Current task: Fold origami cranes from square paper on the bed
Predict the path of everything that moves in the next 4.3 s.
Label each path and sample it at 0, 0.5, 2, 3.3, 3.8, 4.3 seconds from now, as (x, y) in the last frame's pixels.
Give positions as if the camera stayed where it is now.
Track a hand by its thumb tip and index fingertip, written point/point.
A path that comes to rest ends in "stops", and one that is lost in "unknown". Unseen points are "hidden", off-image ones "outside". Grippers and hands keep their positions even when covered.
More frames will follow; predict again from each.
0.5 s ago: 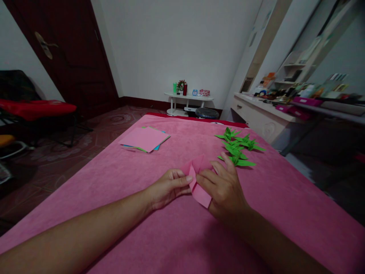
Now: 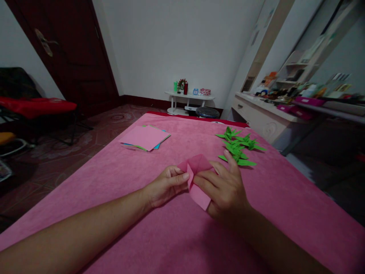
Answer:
partly folded pink origami paper: (195, 177) (197, 171) (196, 170) (194, 170) (194, 167) (196, 167)
right hand: (203, 185)/(193, 181) (197, 177)/(193, 185) (200, 175)/(199, 174) (199, 175)/(198, 176) (197, 183)/(196, 182) (195, 185)/(194, 185)

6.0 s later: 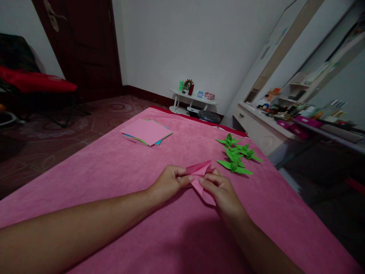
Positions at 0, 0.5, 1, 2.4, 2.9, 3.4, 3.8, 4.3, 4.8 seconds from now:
partly folded pink origami paper: (200, 178) (201, 177) (201, 178) (201, 184) (199, 182) (199, 182) (196, 169) stops
left hand: (199, 178)/(199, 183) (199, 179)/(200, 184) (198, 177)/(189, 184) (202, 186)/(195, 193) (203, 186)/(192, 195) (204, 186)/(198, 192) (196, 172)/(199, 174) (199, 174)/(200, 176) (194, 177)/(196, 176)

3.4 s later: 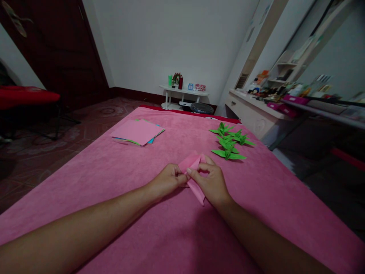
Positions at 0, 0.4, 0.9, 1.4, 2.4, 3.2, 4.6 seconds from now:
partly folded pink origami paper: (192, 174) (187, 161) (188, 158) (187, 159) stops
left hand: (196, 176)/(192, 183) (188, 164)/(191, 166) (190, 166)/(192, 168) (186, 169)/(188, 168) (191, 165)/(194, 166) (189, 163)/(191, 163) (184, 163)/(188, 160)
right hand: (190, 168)/(191, 174) (205, 161)/(202, 164) (189, 168)/(187, 168) (188, 168)/(185, 172) (188, 171)/(186, 173) (188, 173)/(187, 177) (187, 171)/(186, 181)

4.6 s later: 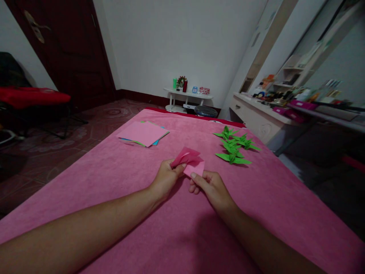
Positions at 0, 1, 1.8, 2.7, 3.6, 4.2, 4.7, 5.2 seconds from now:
partly folded pink origami paper: (189, 162) (188, 164) (195, 171) (195, 175) (197, 180) (198, 182) (198, 186) (199, 193)
left hand: (189, 165)/(193, 163) (189, 165)/(192, 162) (197, 172)/(201, 171) (199, 172)/(200, 176) (199, 176)/(202, 176) (199, 182)/(207, 188) (200, 184)/(206, 189) (200, 192)/(200, 191)
right hand: (192, 173)/(191, 184) (195, 172)/(196, 186) (200, 166)/(201, 174) (204, 168)/(205, 168) (206, 170)/(203, 156) (203, 173)/(199, 158) (204, 173)/(197, 172) (205, 175)/(198, 175)

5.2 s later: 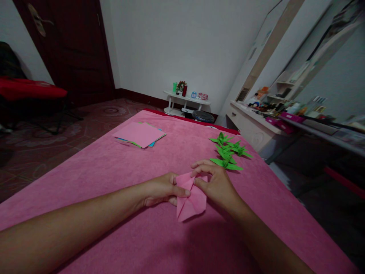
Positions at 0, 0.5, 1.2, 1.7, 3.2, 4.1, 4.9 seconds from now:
partly folded pink origami paper: (190, 196) (191, 199) (189, 195) (190, 195) (186, 175) (173, 162) (180, 172)
left hand: (191, 195)/(192, 194) (192, 198)/(194, 196) (190, 196)/(193, 193) (191, 192)/(191, 193) (190, 175)/(191, 173) (179, 168)/(181, 164) (188, 175)/(185, 171)
right hand: (198, 179)/(191, 178) (200, 177)/(198, 173) (199, 167)/(198, 169) (190, 182)/(191, 173) (190, 174)/(195, 178) (195, 172)/(195, 172) (192, 176)/(191, 178)

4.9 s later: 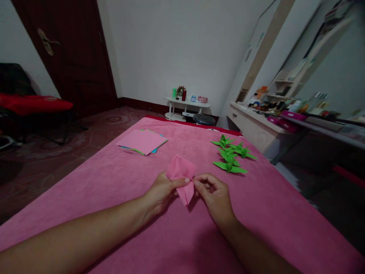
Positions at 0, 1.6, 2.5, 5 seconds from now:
partly folded pink origami paper: (182, 178) (185, 185) (182, 181) (170, 163)
left hand: (190, 181)/(187, 176) (191, 190)/(187, 184) (189, 182)/(187, 178) (171, 169)/(175, 165)
right hand: (195, 182)/(194, 184) (200, 173)/(198, 180) (189, 185)/(192, 189) (192, 148)/(193, 141)

